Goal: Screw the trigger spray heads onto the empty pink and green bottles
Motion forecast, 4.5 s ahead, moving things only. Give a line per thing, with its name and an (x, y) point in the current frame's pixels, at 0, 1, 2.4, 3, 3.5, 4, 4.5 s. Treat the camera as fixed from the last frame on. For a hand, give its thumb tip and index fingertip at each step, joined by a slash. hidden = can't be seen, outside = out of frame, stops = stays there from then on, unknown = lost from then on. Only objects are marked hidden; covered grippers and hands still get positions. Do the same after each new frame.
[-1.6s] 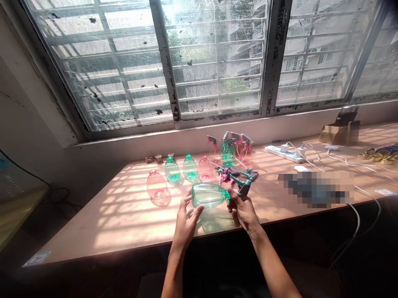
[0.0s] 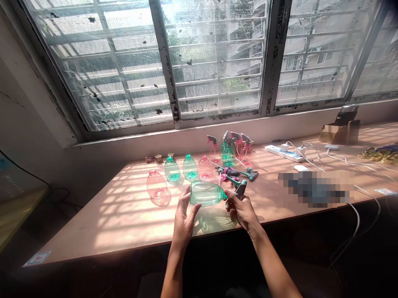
green spray bottle with trigger head: (209, 194) (209, 193) (209, 196) (207, 196) (209, 193) (200, 200) (199, 200)
left hand: (198, 202)/(194, 194) (203, 204)/(197, 195) (197, 202)/(195, 198) (197, 201)/(194, 197) (202, 205)/(196, 191) (184, 197)/(184, 192) (189, 198)/(184, 188)
right hand: (225, 191)/(226, 200) (226, 191)/(226, 199) (225, 192)/(227, 201) (223, 196)/(225, 201) (225, 190)/(227, 201) (218, 206)/(215, 201) (216, 201)/(214, 201)

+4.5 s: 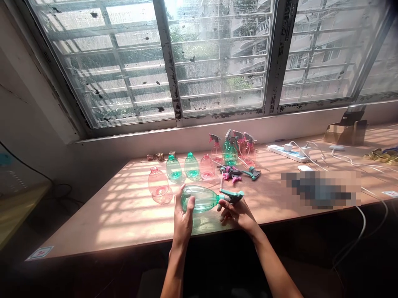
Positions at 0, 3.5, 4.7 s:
green spray bottle with trigger head: (201, 199) (259, 159) (259, 159)
clear pink plastic bottle: (159, 185) (213, 199) (210, 196)
left hand: (191, 196)/(186, 186) (221, 202)/(207, 183) (220, 206)/(203, 187)

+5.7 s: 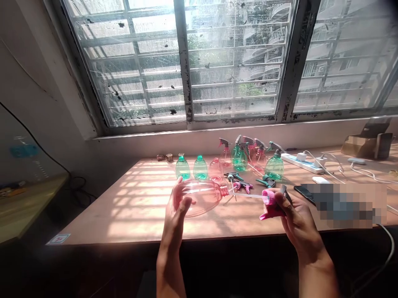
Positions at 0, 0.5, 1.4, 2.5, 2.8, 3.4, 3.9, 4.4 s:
clear pink plastic bottle: (201, 198) (210, 198) (210, 186) (214, 183) (209, 188) (210, 189) (213, 188) (213, 187)
pink and grey trigger spray head: (274, 202) (246, 202) (250, 200) (254, 199) (251, 201) (252, 202) (257, 201) (256, 201)
left hand: (189, 194)/(184, 177) (204, 201)/(192, 175) (198, 202)/(189, 176) (204, 197)/(194, 177) (197, 198)/(189, 182) (200, 198)/(191, 182) (204, 201)/(194, 180) (203, 198)/(196, 178)
right hand: (275, 194)/(264, 193) (235, 203)/(238, 195) (237, 199)/(239, 193) (240, 196)/(241, 190) (236, 204)/(239, 193) (236, 206)/(239, 195) (242, 204)/(244, 193) (241, 205)/(243, 193)

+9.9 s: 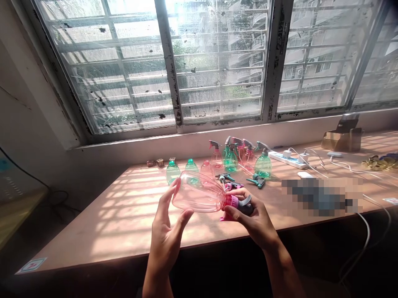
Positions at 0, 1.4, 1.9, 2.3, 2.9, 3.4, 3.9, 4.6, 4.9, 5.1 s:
right hand: (226, 207)/(227, 197) (232, 199)/(232, 196) (233, 199)/(231, 196) (225, 206)/(226, 198) (222, 208)/(224, 198) (225, 206)/(227, 197) (229, 198)/(230, 194) (228, 199)/(228, 196) (222, 207)/(224, 198) (224, 203)/(225, 197)

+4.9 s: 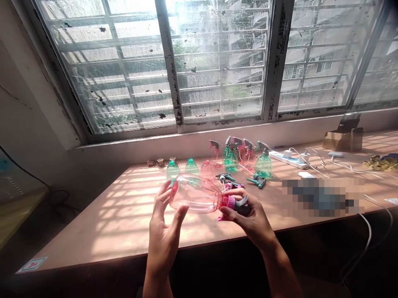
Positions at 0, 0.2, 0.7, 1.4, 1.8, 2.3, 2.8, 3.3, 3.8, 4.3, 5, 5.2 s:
clear pink plastic bottle: (195, 195) (197, 191) (197, 194) (198, 192) (201, 194) (202, 192) (202, 190) (201, 191) (200, 191) (200, 191) (202, 191) (200, 195)
left hand: (184, 203)/(179, 188) (187, 204)/(181, 186) (186, 202)/(180, 186) (187, 205)/(181, 188) (189, 208)/(182, 192) (192, 209)/(183, 187) (196, 209)/(184, 185) (193, 209)/(183, 184) (192, 207)/(182, 183) (191, 205)/(182, 185) (194, 210)/(183, 188) (189, 208)/(181, 192)
right hand: (222, 207)/(224, 198) (224, 203)/(226, 197) (223, 206)/(226, 198) (226, 203)/(227, 197) (230, 203)/(230, 197) (231, 201)/(231, 196) (230, 200)/(231, 194) (231, 201)/(230, 197) (229, 199)/(229, 197) (228, 201)/(228, 195) (229, 199)/(231, 195) (229, 204)/(231, 197)

